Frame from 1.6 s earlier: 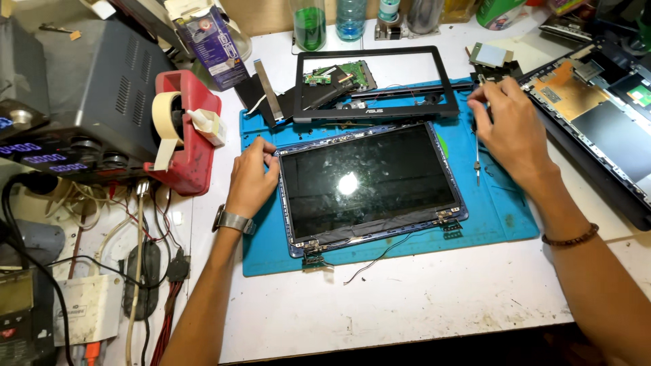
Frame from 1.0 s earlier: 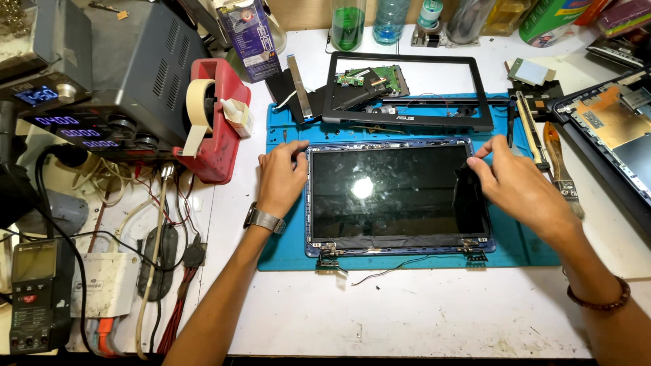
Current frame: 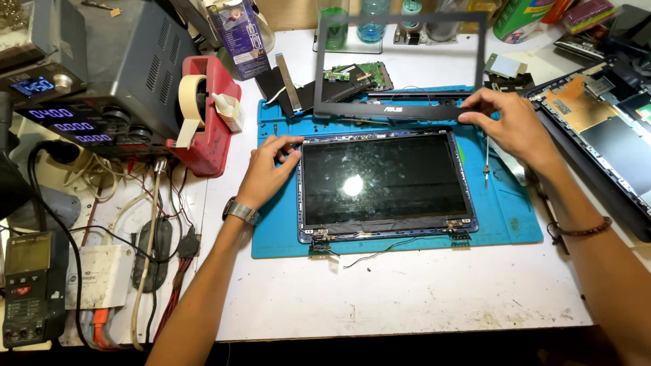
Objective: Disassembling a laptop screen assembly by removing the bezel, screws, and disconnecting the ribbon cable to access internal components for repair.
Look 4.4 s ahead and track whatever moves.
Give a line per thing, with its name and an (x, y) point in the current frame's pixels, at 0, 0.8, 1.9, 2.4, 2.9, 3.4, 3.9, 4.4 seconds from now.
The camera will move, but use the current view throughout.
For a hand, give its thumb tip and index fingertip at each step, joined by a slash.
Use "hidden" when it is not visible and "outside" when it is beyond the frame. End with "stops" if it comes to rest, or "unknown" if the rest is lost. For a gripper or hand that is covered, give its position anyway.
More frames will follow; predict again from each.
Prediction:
black ASUS screen bezel: (394, 110) (384, 164) (391, 219) stops
left hand: (298, 151)/(303, 137) (304, 153)/(315, 152) (307, 202)/(290, 203) (306, 204)/(290, 205) (303, 204)/(286, 204) (303, 209)/(292, 205) stops
right hand: (457, 122)/(461, 115) (456, 162)/(456, 107) (468, 175)/(461, 141) (466, 176)/(461, 146) (445, 169)/(457, 123) (338, 260)/(342, 248) (348, 260)/(341, 258) (352, 257)/(343, 255)

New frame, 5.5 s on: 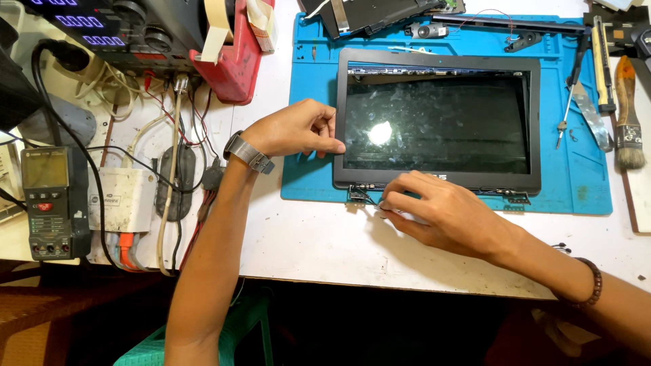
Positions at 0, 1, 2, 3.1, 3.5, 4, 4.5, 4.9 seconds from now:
black ASUS screen bezel: (437, 177) (439, 177) (442, 176) (443, 136) (443, 130) (433, 136) (432, 135) (461, 138)
left hand: (342, 154)/(332, 149) (350, 149)/(329, 148) (350, 147)/(329, 145) (343, 102)/(328, 102) (325, 154)/(331, 151) (353, 171)/(386, 131) (392, 131)/(380, 140) (466, 152)/(457, 132)
right hand: (393, 212)/(392, 213) (541, 154)/(542, 133) (538, 177)/(530, 170) (564, 131)/(569, 108) (555, 172)/(554, 166) (544, 166)/(544, 167) (510, 149)/(509, 128) (522, 148)/(516, 135)

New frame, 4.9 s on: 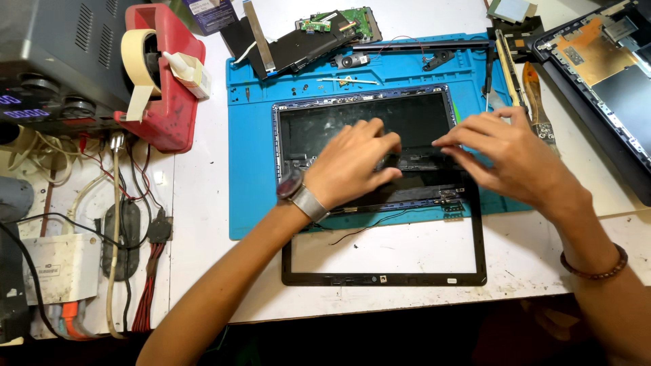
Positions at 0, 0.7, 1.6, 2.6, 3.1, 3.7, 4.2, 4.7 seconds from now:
black ASUS screen bezel: (392, 161) (393, 158) (395, 156) (382, 161) (381, 161) (380, 160) (375, 165) (367, 166)
left hand: (399, 173)/(389, 155) (388, 164)/(382, 154) (390, 165)/(385, 155) (390, 166)/(402, 149) (388, 164)/(402, 149) (387, 163)/(401, 146) (377, 182)/(377, 153) (347, 182)/(342, 163)
right hand: (445, 163)/(437, 152) (435, 162)/(435, 156) (433, 156)/(439, 152) (515, 102)/(512, 131) (510, 116)/(507, 101) (457, 142)/(455, 131) (413, 164)/(408, 156) (389, 172)/(383, 166)

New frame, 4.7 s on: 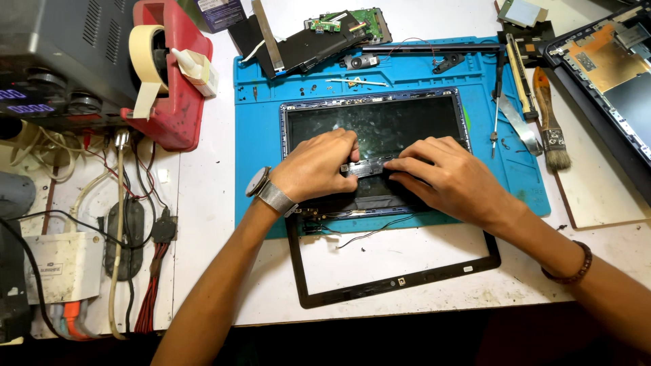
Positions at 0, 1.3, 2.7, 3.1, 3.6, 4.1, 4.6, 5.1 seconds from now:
left hand: (354, 183)/(349, 163) (357, 174)/(363, 164) (362, 172)/(366, 164) (361, 167)/(365, 165) (357, 169)/(364, 164) (358, 170)/(364, 164) (358, 172)/(367, 168) (359, 174)/(367, 170)
right hand: (397, 173)/(391, 167) (406, 155)/(406, 157) (512, 122)/(516, 106) (461, 115)/(475, 112) (392, 174)/(383, 171) (387, 173)/(387, 171) (383, 175)/(380, 173) (386, 176)/(385, 170)

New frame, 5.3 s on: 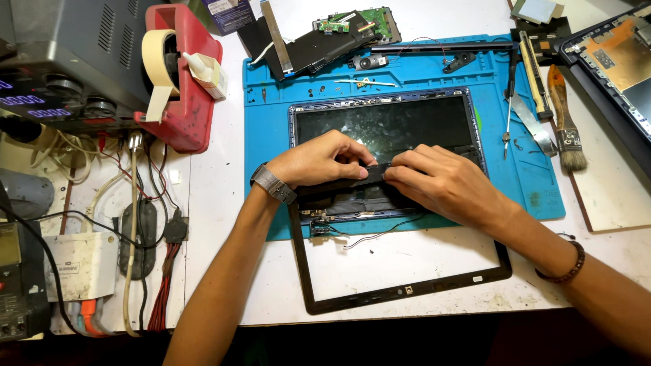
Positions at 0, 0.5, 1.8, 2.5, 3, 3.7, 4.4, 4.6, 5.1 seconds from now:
right hand: (394, 178)/(390, 176) (396, 179)/(397, 176) (396, 180)/(395, 180) (392, 177)/(394, 177) (392, 177)/(395, 178) (391, 176)/(395, 178) (393, 182)/(397, 180) (399, 182)/(403, 180) (403, 181)/(403, 179)

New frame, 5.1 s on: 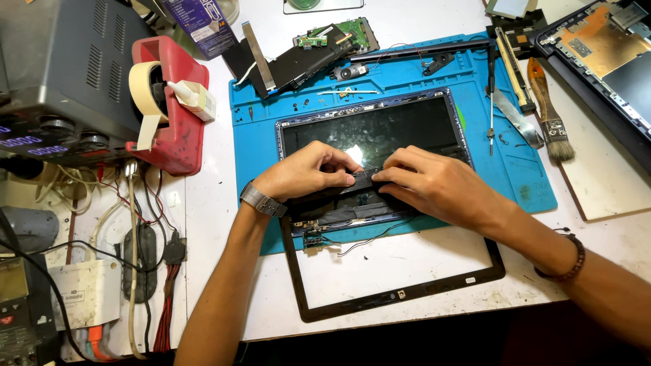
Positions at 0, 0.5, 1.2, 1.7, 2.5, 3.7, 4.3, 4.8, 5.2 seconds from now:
black ASUS screen bezel: (368, 179) (366, 179) (370, 178) (368, 178) (385, 160) (399, 157) stops
left hand: (355, 183)/(361, 178) (354, 182)/(362, 178) (356, 180)/(362, 175) (354, 181)/(361, 177) (330, 161)/(346, 156) (332, 170)/(355, 162) stops
right hand: (388, 186)/(388, 184) (378, 185)/(381, 184) (458, 115)/(459, 138) (525, 134)/(515, 137) (405, 176)/(400, 143) (409, 148)/(408, 139) (359, 176)/(352, 178) (357, 176)/(352, 176) (366, 169)/(370, 173)

